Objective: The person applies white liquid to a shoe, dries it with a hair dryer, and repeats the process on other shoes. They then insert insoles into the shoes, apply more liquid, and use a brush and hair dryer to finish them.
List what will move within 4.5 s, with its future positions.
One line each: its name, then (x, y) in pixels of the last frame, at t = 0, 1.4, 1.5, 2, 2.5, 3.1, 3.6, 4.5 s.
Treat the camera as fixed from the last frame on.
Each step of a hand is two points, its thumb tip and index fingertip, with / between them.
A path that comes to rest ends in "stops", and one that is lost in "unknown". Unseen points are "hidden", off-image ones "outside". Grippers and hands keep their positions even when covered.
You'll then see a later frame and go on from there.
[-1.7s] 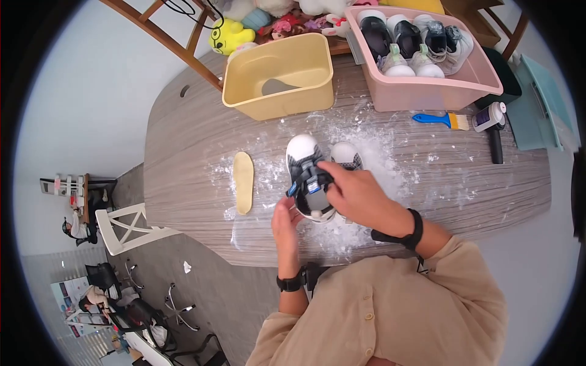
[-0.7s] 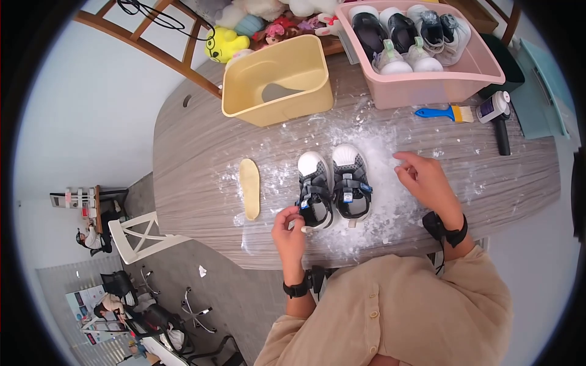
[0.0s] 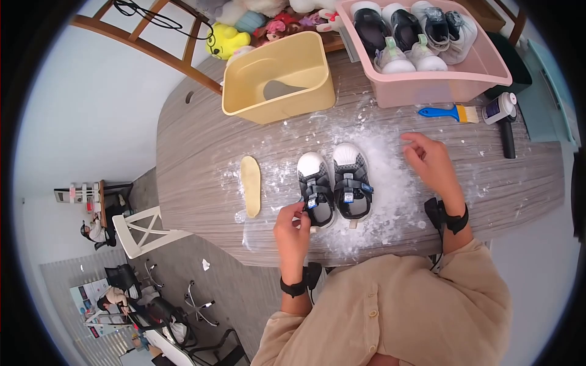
yellow plastic bin: (279, 79) (279, 79) (279, 79) (279, 79) (279, 79) (279, 79) (283, 84) (279, 110)
black insole with grey underside: (282, 90) (282, 90) (282, 90) (298, 94) (351, 109) (390, 166) (396, 180) (396, 180)
left hand: (303, 213)/(299, 205) (264, 103)/(277, 91) (266, 106)/(276, 93) (275, 105)/(280, 93) (326, 118)/(340, 106) (340, 125)/(352, 106) (263, 81)/(259, 69) (235, 139)/(233, 138)
right hand: (408, 151)/(405, 140) (431, 138)/(427, 133) (430, 138)/(428, 133) (430, 140)/(428, 136) (417, 147)/(412, 144) (406, 168)/(402, 152) (412, 161)/(410, 150) (386, 169)/(381, 155)

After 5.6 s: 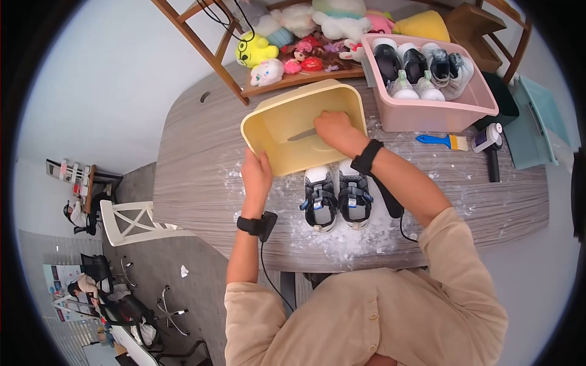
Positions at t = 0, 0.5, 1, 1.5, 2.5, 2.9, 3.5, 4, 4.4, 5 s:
yellow plastic bin: (305, 128) (301, 111) (300, 109) (299, 98) stops
black insole with grey underside: (309, 132) (381, 188) (385, 189) (385, 189) (385, 189) (385, 189) (385, 189) (385, 189) (384, 189) (394, 186)
pale yellow insole: (268, 183) (268, 183) (268, 183) (268, 183) (266, 190) (290, 180) (283, 161) stops
left hand: (263, 152)/(258, 146) (256, 131)/(252, 127) (255, 130)/(252, 127) (257, 114)/(257, 118) (270, 203)/(255, 194) (292, 194)/(282, 186) (288, 204)/(276, 196) (308, 189)/(313, 178) (283, 161)/(297, 150) (283, 166)/(294, 156)
right hand: (323, 128)/(323, 128) (396, 185)/(384, 179) (412, 173)/(404, 165) (426, 165)/(421, 161) (438, 166)/(434, 160) (435, 167)/(431, 160) (432, 172)/(427, 167) (410, 188)/(406, 182) (402, 192)/(400, 178) (410, 186)/(410, 171)

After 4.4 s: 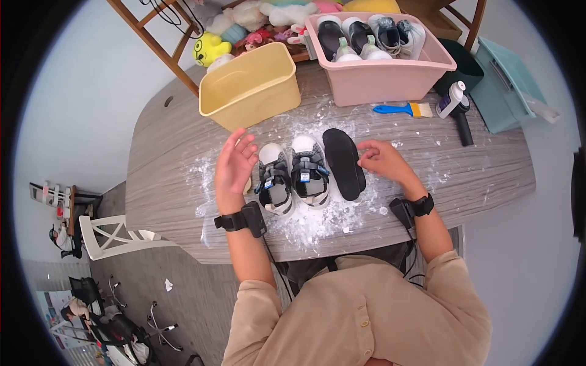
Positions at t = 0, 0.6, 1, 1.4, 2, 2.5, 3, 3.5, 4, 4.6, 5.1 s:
black and grey sneaker with white toe: (274, 178) (274, 178) (274, 178) (274, 178) (274, 178) (275, 180) (302, 175) (302, 173) (277, 146) (263, 153) (266, 157)
black and grey sneaker with white toe: (309, 171) (309, 171) (309, 171) (309, 171) (309, 171) (309, 171) (331, 166) (320, 160) stops
black insole with grey underside: (359, 169) (359, 169) hidden hidden hidden hidden hidden (352, 146) (362, 145) stops
black insole with grey underside: (342, 164) (354, 159) (355, 158) (355, 157) (355, 157) (355, 157) (363, 158) (364, 150) (375, 144) (325, 121) (285, 146)
left hand: (228, 141)/(242, 129) (233, 150)/(243, 139) (233, 150)/(245, 140) (233, 151)/(246, 141) (228, 153)/(239, 143) (264, 165)/(260, 160) (287, 163)/(283, 153) (295, 192)/(291, 154) (266, 158)/(264, 140) (250, 147)/(264, 134) (280, 147)/(287, 134)
right hand: (362, 162)/(358, 149) (370, 155)/(368, 140) (366, 156)/(369, 149) (381, 138)/(383, 139) (381, 140)/(383, 140) (359, 173)/(363, 150) (369, 165)/(374, 142) (366, 172)/(368, 143) (378, 159)/(378, 139) (328, 138)/(322, 112) (295, 169)/(291, 140)

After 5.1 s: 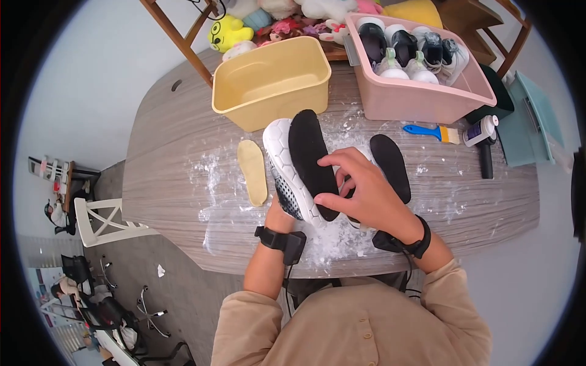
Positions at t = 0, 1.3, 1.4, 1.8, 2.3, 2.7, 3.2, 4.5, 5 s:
black and grey sneaker with white toe: (287, 171) (288, 180) (289, 181) (280, 187) (275, 189) (275, 190) (273, 190) (300, 166) (297, 161)
black insole with grey underside: (313, 165) (310, 169) (310, 170) (306, 175) (298, 180) (297, 180) (296, 180) (320, 163) (359, 134)
left hand: (305, 163)/(313, 148) (322, 175)/(326, 167) (323, 177)/(326, 168) (324, 185)/(324, 175) (324, 190)/(323, 180) (330, 192)/(326, 180) (329, 190)/(326, 182) (289, 167)/(303, 156) (292, 169)/(275, 143)
right hand: (326, 198)/(324, 163) (329, 194)/(317, 159) (328, 195)/(318, 157) (326, 196)/(318, 167) (318, 201)/(313, 171) (317, 203)/(314, 173) (317, 202)/(312, 174) (326, 182)/(326, 148) (369, 145)/(364, 115)

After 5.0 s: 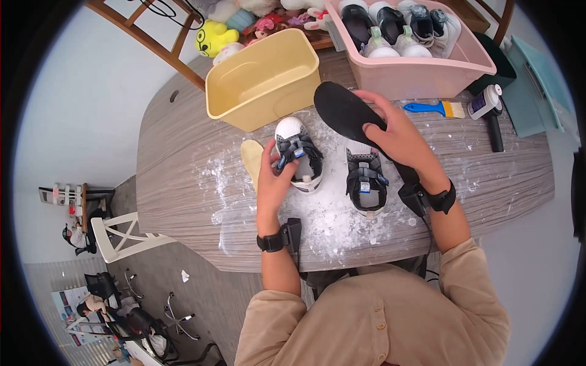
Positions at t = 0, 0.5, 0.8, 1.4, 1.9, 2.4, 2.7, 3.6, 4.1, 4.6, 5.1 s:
black and grey sneaker with white toe: (299, 155) (305, 157) (306, 155) (312, 151) (292, 146) (295, 152) stops
black insole with grey underside: (355, 120) (347, 136) (349, 144) (338, 149) (350, 150) (345, 157) (352, 158) (340, 171) (348, 165) (345, 171) (340, 175)
left hand: (294, 163)/(275, 140) (289, 152)/(283, 142) (294, 153)/(293, 143) (306, 162)/(294, 138) (296, 169)/(290, 139) (307, 181)/(301, 145) (306, 181)/(298, 145) (305, 181)/(303, 145) (304, 181)/(302, 146) (301, 183)/(299, 148) (308, 176)/(307, 147)
right hand: (365, 131)/(357, 100) (357, 157)/(353, 120) (363, 156)/(355, 131) (356, 152)/(348, 140) (372, 153)/(366, 145) (346, 161)/(346, 147) (352, 167)/(359, 148) (355, 176)/(357, 172) (355, 178)/(361, 160) (363, 180)/(365, 173) (337, 175)/(339, 171)

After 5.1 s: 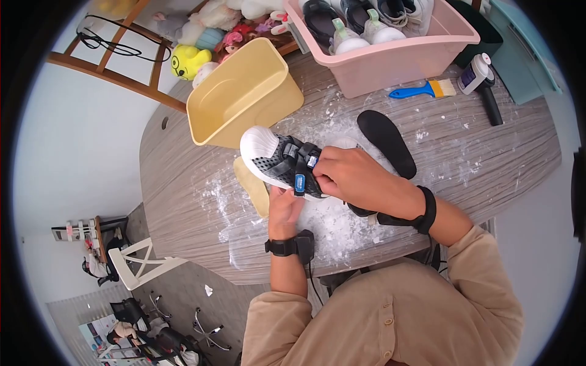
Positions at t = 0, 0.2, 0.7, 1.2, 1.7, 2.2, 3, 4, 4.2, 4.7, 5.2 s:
black and grey sneaker with white toe: (283, 163) (283, 163) (299, 166) (311, 175) (304, 166) (292, 161) (289, 161) (276, 161) stops
black insole with grey underside: (324, 185) (322, 187) (322, 190) (322, 190) (322, 190) (321, 178) (335, 166) (330, 157) (328, 163) (336, 160) (335, 158)
left hand: (296, 189)/(293, 157) (287, 188)/(286, 156) (284, 186)/(296, 162) (287, 183)/(312, 167) (282, 176)/(304, 158) (289, 180)/(299, 154) (289, 183)/(292, 153) (282, 184)/(278, 152) (285, 185)/(280, 152) stops
right hand: (322, 185)/(324, 180) (324, 187)/(325, 181) (329, 165)/(328, 157) (330, 134)/(330, 130) (327, 141)/(328, 131) (335, 193)/(335, 181) (363, 166)/(366, 159) (361, 160)/(357, 153) (357, 168)/(353, 161) (350, 169)/(346, 153) (356, 166)/(348, 147)

